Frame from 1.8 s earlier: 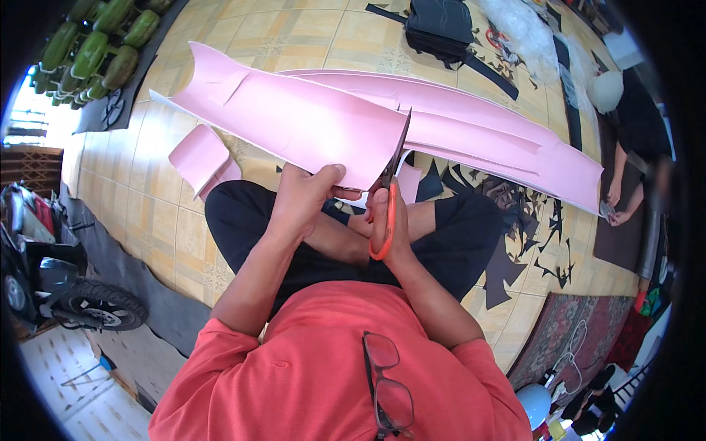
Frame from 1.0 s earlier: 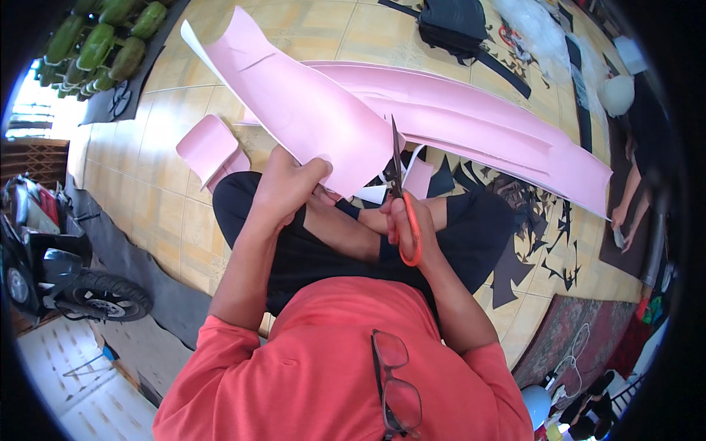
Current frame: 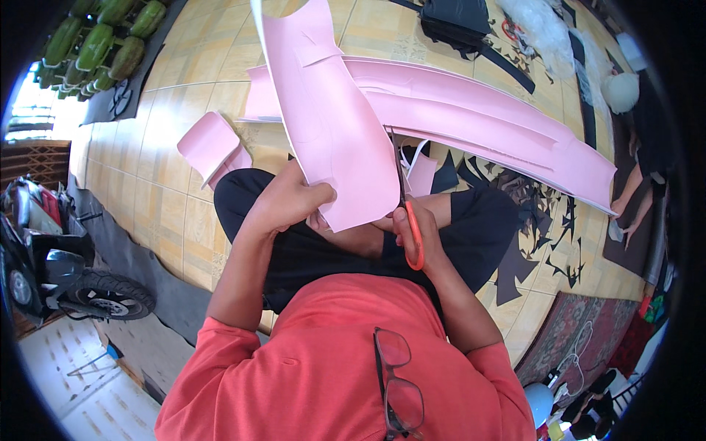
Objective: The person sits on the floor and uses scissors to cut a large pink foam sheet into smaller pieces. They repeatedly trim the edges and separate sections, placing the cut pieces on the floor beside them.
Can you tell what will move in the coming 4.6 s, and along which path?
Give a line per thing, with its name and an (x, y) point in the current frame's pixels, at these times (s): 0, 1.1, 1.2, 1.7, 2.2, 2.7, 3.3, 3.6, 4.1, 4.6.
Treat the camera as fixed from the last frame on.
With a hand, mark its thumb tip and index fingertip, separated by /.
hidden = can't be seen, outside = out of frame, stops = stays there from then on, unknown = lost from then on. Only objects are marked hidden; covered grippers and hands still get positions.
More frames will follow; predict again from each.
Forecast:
orange-handled scissors: (405, 200) (411, 209) (412, 211) (419, 223) (417, 214) (412, 193) (413, 193) (415, 192) (408, 193) (414, 197)
pink foam piece with rounded end: (329, 119) (336, 141) (336, 146) (359, 150) (365, 158) (366, 162) (365, 168) (367, 165) (364, 178) (369, 173)
left hand: (331, 189)/(335, 173) (325, 214)/(338, 192) (319, 184)/(335, 160) (346, 194)/(347, 156) (351, 201)/(354, 168) (345, 205)/(356, 175) (342, 197)/(351, 175) (336, 172)/(347, 166) (381, 137)/(381, 93) (348, 111)/(327, 97)
right hand: (397, 208)/(396, 219) (408, 220)/(405, 235) (409, 222)/(408, 236) (404, 215)/(403, 215) (400, 203)/(401, 206) (405, 198)/(403, 211) (413, 198)/(396, 214) (420, 198)/(397, 215) (423, 196)/(393, 220) (430, 196)/(397, 221)

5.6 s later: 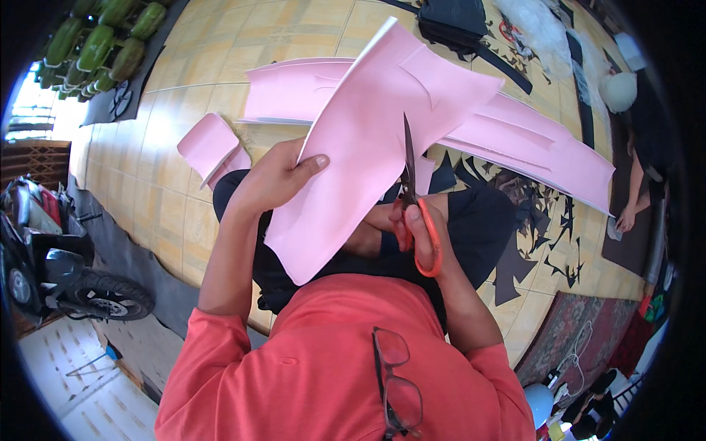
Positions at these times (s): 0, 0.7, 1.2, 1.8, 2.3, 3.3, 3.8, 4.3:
orange-handled scissors: (410, 198) (410, 197) (389, 195) (380, 211) (383, 202) (392, 211) (396, 215) (401, 216)
pink foam piece with rounded end: (359, 154) (339, 151) (346, 132) (312, 111) (335, 124) (341, 121) (344, 122) (354, 131)
left hand: (330, 157)/(327, 153) (317, 162)/(315, 123) (347, 146)/(350, 141) (327, 135)/(324, 133) (349, 153)/(348, 145) (351, 164)/(350, 147) (359, 175)/(360, 157) (355, 145)/(357, 142)
right hand: (413, 205)/(397, 217) (413, 205)/(396, 226) (385, 204)/(373, 215) (389, 210)/(372, 236) (389, 205)/(367, 220) (394, 217)/(383, 241) (394, 225)/(396, 243) (392, 223)/(391, 237)

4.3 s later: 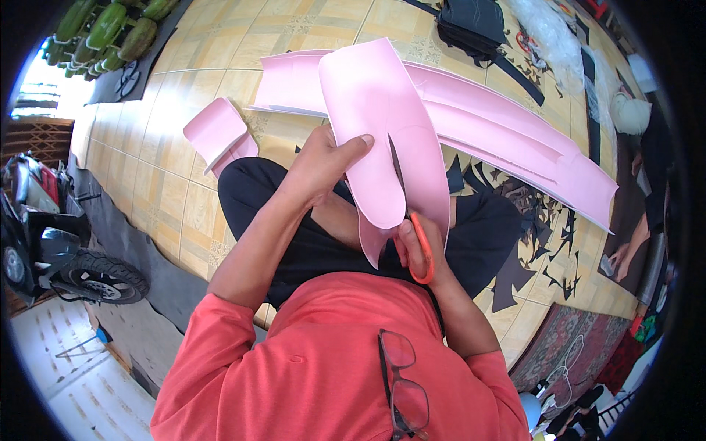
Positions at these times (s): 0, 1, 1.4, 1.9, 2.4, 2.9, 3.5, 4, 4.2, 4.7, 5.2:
orange-handled scissors: (410, 216) (401, 200) (398, 166) (410, 177) (409, 162) (404, 164) (399, 167) (414, 194) (411, 197) (404, 199) (426, 201)
pink foam piece with rounded end: (370, 127) (370, 160) (371, 167) (364, 168) (360, 194) (353, 174) (199, 123) (223, 130) (233, 133) stops
left hand: (371, 141)/(371, 138) (365, 154)/(364, 143) (350, 123)/(350, 115) (354, 117)/(357, 112) (361, 140)/(367, 138) (346, 135)/(350, 130) (186, 115)/(182, 118) (216, 126)/(204, 126) (231, 131)/(220, 125) (247, 127)/(231, 116) (224, 128)/(193, 131)
right hand: (401, 222)/(398, 237) (386, 223)/(382, 228) (387, 210)/(381, 209) (403, 189)/(400, 202) (405, 165)/(399, 187) (393, 176)/(387, 184) (383, 183)/(384, 188) (398, 206)/(402, 211) (398, 209)/(400, 214) (390, 213)/(393, 216) (408, 216)/(409, 217)

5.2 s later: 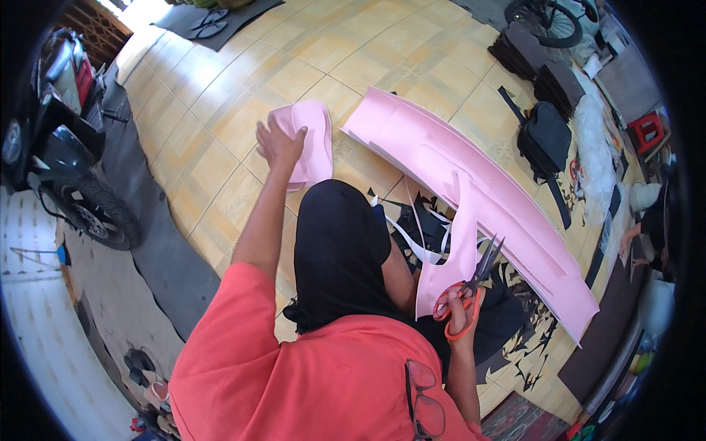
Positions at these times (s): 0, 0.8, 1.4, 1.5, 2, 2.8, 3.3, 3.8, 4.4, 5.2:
orange-handled scissors: (472, 287) (465, 286) (460, 277) (460, 272) (347, 147) (356, 157) (349, 151) (320, 117) (329, 142) (487, 202)
pink foam piece with rounded end: (316, 143) (321, 146) (332, 156) (329, 158) (329, 158) (329, 158) (326, 164) (302, 141) (294, 133) (298, 143)
square pink and white foam pads: (299, 144) (299, 144) (299, 144) (299, 144) (291, 130) (256, 79) (278, 145) (273, 149) stops
left hand: (305, 132)/(271, 118) (328, 180)/(323, 189) (331, 213)/(325, 216) (321, 197)/(313, 206) (307, 169)/(305, 180) (257, 118)/(253, 104) (306, 182)/(303, 160) (314, 148)/(308, 134) (295, 137)/(275, 122) (303, 149)/(291, 130)
right hand: (455, 294)/(452, 294) (450, 295)/(448, 295) (444, 285)/(443, 287) (442, 280)/(442, 280) (347, 162)/(358, 156) (348, 169)/(360, 163) (349, 167)/(357, 155) (321, 139)/(332, 125) (321, 159)/(334, 153) (462, 211)/(468, 207)

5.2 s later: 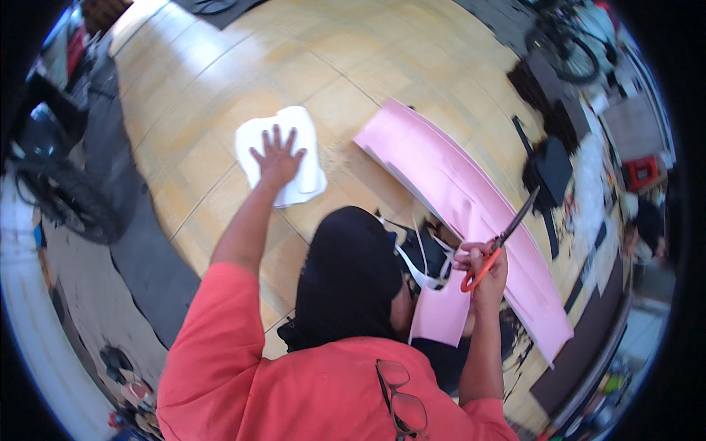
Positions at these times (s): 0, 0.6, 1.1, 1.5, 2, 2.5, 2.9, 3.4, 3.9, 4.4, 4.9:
orange-handled scissors: (498, 243) (468, 299) (486, 311) (491, 320) (489, 323) (488, 324) (503, 313) (479, 301) (478, 318) (476, 298) (470, 309)
narrow curved pink foam piece: (450, 295) (450, 295) (469, 288) (471, 287) (458, 290) (449, 293) (510, 218) (465, 272) (488, 255) (491, 272) (481, 281)
left hand: (301, 153)/(290, 131) (429, 244)/(428, 234) (496, 260)/(491, 258) (499, 280)/(488, 269) (488, 290)/(483, 276) (478, 299)/(474, 290) (486, 176)/(474, 145) (447, 314)/(454, 291) (480, 261)/(482, 241) (486, 278)/(488, 258) (487, 258)/(487, 240)
right hand: (473, 248)/(477, 244) (457, 308)/(470, 305) (467, 319)/(472, 316) (483, 329)/(483, 314) (480, 333)/(479, 330) (485, 332)/(476, 338) (497, 318)/(482, 316) (458, 307)/(464, 295) (467, 326)/(460, 319) (455, 313)/(459, 311) (458, 318)/(454, 321)

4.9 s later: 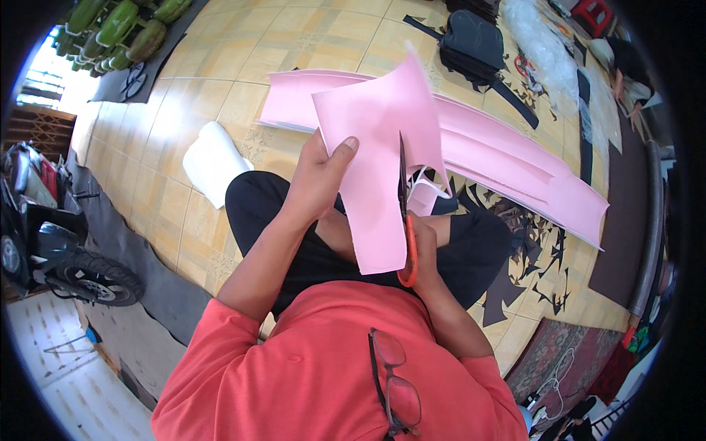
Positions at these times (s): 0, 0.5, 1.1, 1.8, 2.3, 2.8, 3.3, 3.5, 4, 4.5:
orange-handled scissors: (405, 209) (406, 207) (405, 202) (414, 206) (444, 190) (409, 205) (400, 212) (402, 217) (417, 201) (410, 217)
narrow curved pink foam piece: (371, 171) (364, 191) (358, 203) (346, 213) (338, 200) (335, 130) (337, 127) (344, 125) (361, 140) (361, 172)
left hand: (354, 144)/(358, 129) (360, 157)/(365, 144) (365, 168)/(371, 158) (366, 188)/(373, 179) (362, 188)/(379, 179) (364, 163)/(365, 155) (361, 166)/(363, 156) (358, 169)/(355, 155) (371, 196)/(373, 182) (347, 159)/(350, 140)
right hand: (392, 224)/(393, 230) (404, 214)/(394, 229) (406, 210)/(391, 227) (420, 209)/(400, 230) (419, 199)/(412, 201) (398, 215)/(395, 215) (395, 224)/(392, 228) (395, 226)/(394, 235) (401, 214)/(397, 219) (390, 236)/(388, 238)

